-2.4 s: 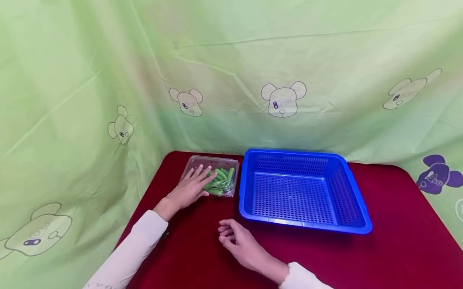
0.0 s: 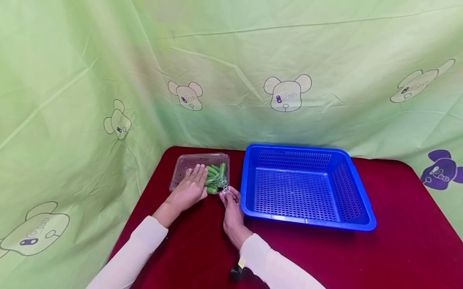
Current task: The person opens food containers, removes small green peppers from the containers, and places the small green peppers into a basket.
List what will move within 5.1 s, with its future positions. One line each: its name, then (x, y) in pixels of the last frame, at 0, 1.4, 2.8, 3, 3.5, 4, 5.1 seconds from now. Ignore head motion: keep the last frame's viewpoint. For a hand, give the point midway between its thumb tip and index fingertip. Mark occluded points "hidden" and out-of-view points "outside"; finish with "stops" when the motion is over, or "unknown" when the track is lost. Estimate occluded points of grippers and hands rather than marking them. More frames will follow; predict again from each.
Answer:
left hand: (210, 180) (202, 178) (208, 187) (207, 187) (208, 190) (207, 189) (193, 179)
right hand: (232, 191) (222, 188) (222, 194) (223, 192) (223, 192) (222, 193) (223, 197)

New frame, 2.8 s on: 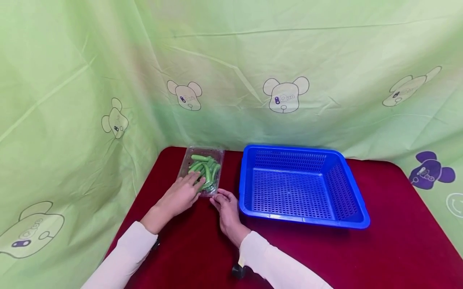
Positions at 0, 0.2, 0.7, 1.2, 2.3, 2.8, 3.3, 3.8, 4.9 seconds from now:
left hand: (206, 187) (205, 187) (206, 190) (206, 189) (191, 178) (156, 179) (155, 195) (157, 189) (209, 161)
right hand: (220, 194) (221, 192) (221, 192) (220, 194) (222, 197) (224, 202) (227, 198) (226, 200) (346, 221)

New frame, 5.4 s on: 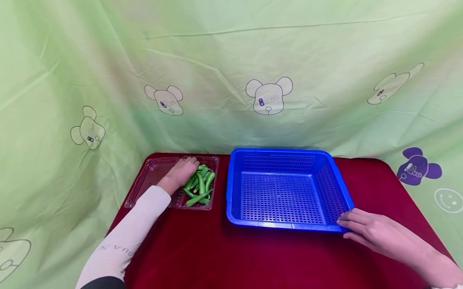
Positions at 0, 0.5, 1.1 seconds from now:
small green pepper: (200, 167) (199, 163) (241, 142)
left hand: (197, 167) (195, 162) (237, 143)

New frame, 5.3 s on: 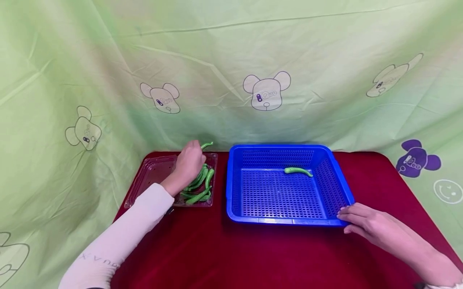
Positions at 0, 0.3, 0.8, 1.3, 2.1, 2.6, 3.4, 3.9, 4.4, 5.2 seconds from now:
small green pepper: (203, 147) (235, 145) (284, 150) (310, 165) (307, 175) (308, 177) (297, 171) stops
small green pepper: hidden hidden hidden (190, 196) (190, 196) (190, 196) hidden hidden (196, 193) (208, 160)
left hand: (205, 154) (236, 150) (285, 149) (310, 165) (310, 175) (309, 176) (255, 169) (199, 196) (201, 198) (207, 168)

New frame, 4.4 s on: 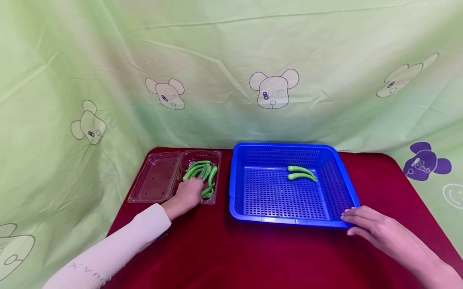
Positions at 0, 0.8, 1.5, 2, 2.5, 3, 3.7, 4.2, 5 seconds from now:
small green pepper: (199, 190) (212, 158) (300, 164) (310, 182) (311, 184) (312, 183) (301, 180) stops
left hand: (203, 195) (211, 165) (296, 165) (311, 181) (313, 182) (313, 180) (223, 170) (192, 175) (193, 167)

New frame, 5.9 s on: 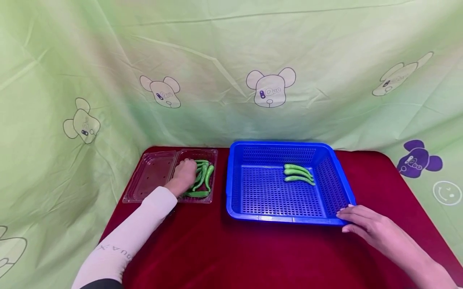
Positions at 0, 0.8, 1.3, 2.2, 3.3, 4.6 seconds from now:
small green pepper: (197, 166) (226, 142) (303, 160) (310, 186) (299, 182) (299, 182)
small green pepper: (200, 161) (200, 161) (200, 161) (200, 161) (203, 161) (198, 146)
left hand: (195, 172) (226, 145) (299, 165) (311, 186) (202, 161) (196, 155)

